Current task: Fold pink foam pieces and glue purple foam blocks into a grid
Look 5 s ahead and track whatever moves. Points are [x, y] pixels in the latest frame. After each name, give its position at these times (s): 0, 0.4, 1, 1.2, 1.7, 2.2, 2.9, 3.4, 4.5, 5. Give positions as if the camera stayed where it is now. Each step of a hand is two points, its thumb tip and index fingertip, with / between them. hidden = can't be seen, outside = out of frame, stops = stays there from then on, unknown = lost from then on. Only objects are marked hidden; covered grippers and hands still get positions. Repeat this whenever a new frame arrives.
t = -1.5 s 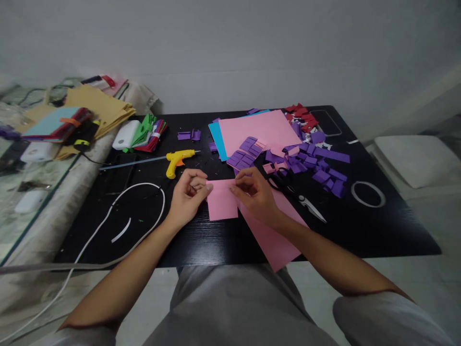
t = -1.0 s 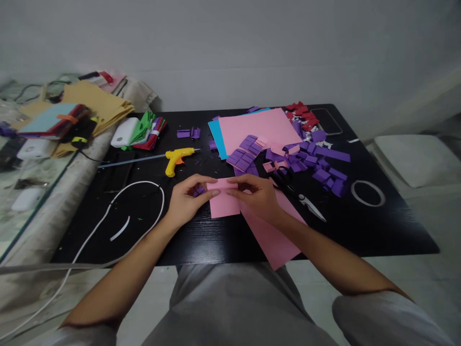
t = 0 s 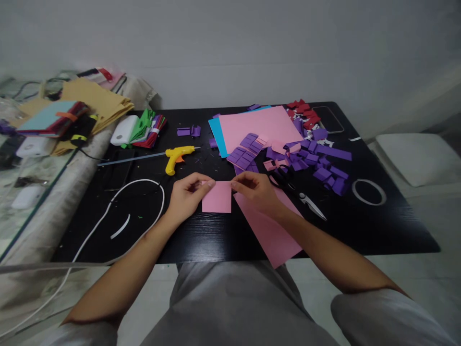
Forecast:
small folded pink sheet: [217, 197] [211, 191] [222, 192] [223, 190] [225, 184] [227, 188] [225, 198] [225, 198] [223, 203] [215, 200]
left hand: [214, 182]/[213, 184] [206, 174]/[204, 178] [222, 201]/[222, 186] [220, 192]/[217, 190] [220, 186]/[219, 186] [217, 186]/[207, 180] [219, 188]/[221, 183] [218, 187]/[220, 183] [223, 190]/[224, 188] [215, 184]/[212, 181]
right hand: [228, 184]/[231, 185] [222, 208]/[218, 198] [226, 188]/[229, 190] [227, 186]/[230, 189] [232, 181]/[230, 184] [232, 182]/[232, 184] [228, 186]/[231, 180] [228, 185]/[231, 178] [225, 190]/[230, 182] [226, 197]/[226, 195]

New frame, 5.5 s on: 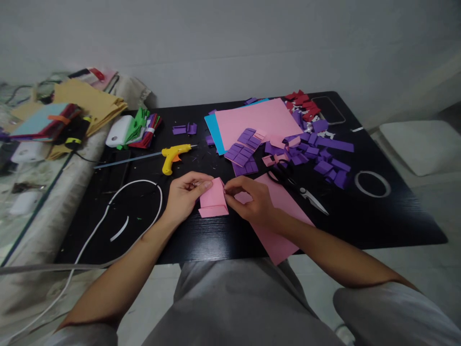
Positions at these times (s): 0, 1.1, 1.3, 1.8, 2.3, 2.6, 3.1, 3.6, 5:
small folded pink sheet: [213, 198] [218, 201] [220, 202] [222, 196] [224, 198] stops
left hand: [213, 183]/[211, 180] [217, 187]/[219, 184] [219, 188]/[221, 185] [213, 184]/[215, 181] [218, 188]/[217, 181] [219, 189]/[217, 190] [219, 190]/[217, 194] [218, 190]/[216, 193] [221, 201]/[212, 204]
right hand: [226, 194]/[224, 193] [219, 190]/[223, 185] [221, 188]/[223, 188] [226, 183]/[226, 183] [224, 185]/[224, 185] [225, 185]/[224, 185] [221, 193]/[223, 189] [220, 196]/[227, 191] [225, 188]/[227, 187]

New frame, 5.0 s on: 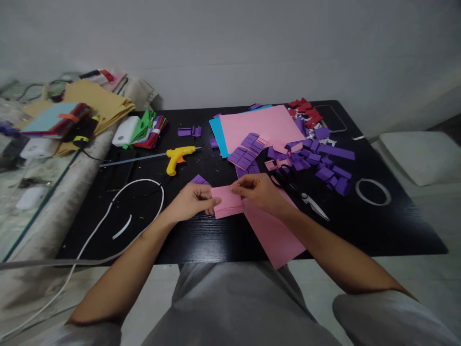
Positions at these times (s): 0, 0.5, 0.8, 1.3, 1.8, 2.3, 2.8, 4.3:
small folded pink sheet: [228, 202] [231, 192] [226, 193] [223, 190] [220, 188] [223, 193] [220, 195] [224, 185]
left hand: [224, 203]/[214, 206] [214, 190]/[213, 196] [216, 191]/[218, 193] [219, 191]/[219, 179] [210, 184]/[213, 188] [206, 183]/[208, 190] [213, 190]/[217, 185] [216, 188]/[212, 175]
right hand: [228, 191]/[230, 189] [238, 177]/[238, 178] [234, 181]/[235, 180] [225, 198]/[227, 180] [233, 190]/[232, 190] [237, 188]/[236, 195] [228, 192]/[235, 182] [233, 185]/[238, 170]

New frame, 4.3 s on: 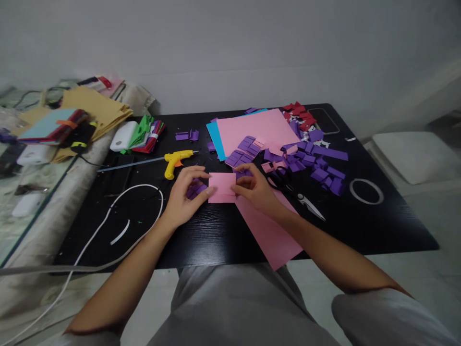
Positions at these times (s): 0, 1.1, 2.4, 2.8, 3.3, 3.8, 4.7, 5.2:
small folded pink sheet: [222, 187] [221, 195] [223, 212] [224, 213] [219, 211] [223, 210] [221, 185] [225, 189]
left hand: [214, 190]/[210, 178] [217, 194]/[212, 192] [214, 193]/[219, 193] [222, 192]/[221, 195] [217, 189]/[215, 193] [218, 188]/[214, 194] [210, 193]/[207, 186] [220, 201]/[221, 198]
right hand: [231, 188]/[236, 172] [226, 193]/[230, 193] [225, 188]/[226, 191] [222, 192]/[224, 194] [225, 188]/[227, 189] [226, 188]/[228, 190] [229, 184]/[227, 180] [232, 181]/[235, 174]

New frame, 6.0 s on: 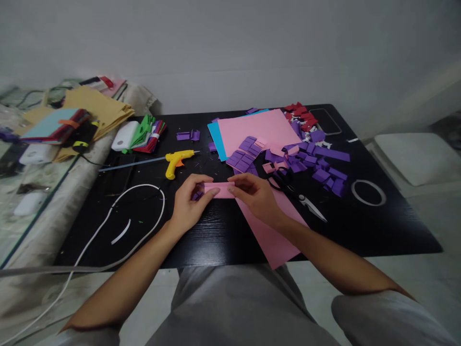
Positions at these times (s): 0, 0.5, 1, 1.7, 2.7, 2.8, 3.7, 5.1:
small folded pink sheet: [220, 190] [222, 193] [223, 194] [224, 192] [220, 201] [220, 200] [226, 196] [220, 197]
left hand: [218, 190]/[213, 181] [222, 194]/[220, 189] [221, 195]/[224, 189] [219, 194]/[223, 188] [219, 195]/[218, 196] [218, 193]/[217, 195] [220, 193]/[216, 196] [221, 197]/[221, 192]
right hand: [226, 189]/[228, 181] [228, 186]/[226, 183] [226, 191]/[229, 183] [227, 188]/[229, 184] [222, 197]/[223, 189] [222, 197]/[224, 192] [224, 193]/[227, 196] [224, 195]/[221, 194]

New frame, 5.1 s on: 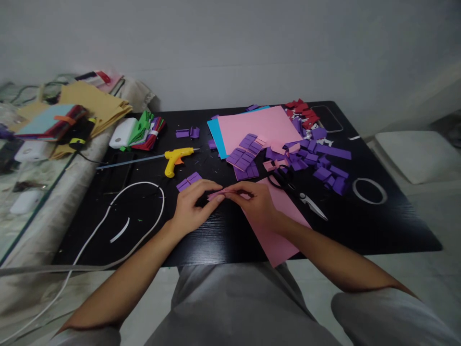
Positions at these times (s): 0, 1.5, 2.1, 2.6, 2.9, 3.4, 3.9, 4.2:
small folded pink sheet: [220, 195] [220, 200] [224, 195] [220, 211] stops
left hand: [221, 196]/[221, 190] [220, 192]/[221, 193] [219, 191]/[220, 190] [216, 203]/[218, 205] [212, 214]/[222, 212] [207, 228]/[220, 218] [208, 228]/[219, 219] [202, 225]/[209, 219]
right hand: [224, 194]/[221, 192] [222, 196]/[223, 187] [225, 190]/[226, 186] [226, 205]/[223, 205] [225, 215]/[221, 217] [236, 225]/[220, 218] stops

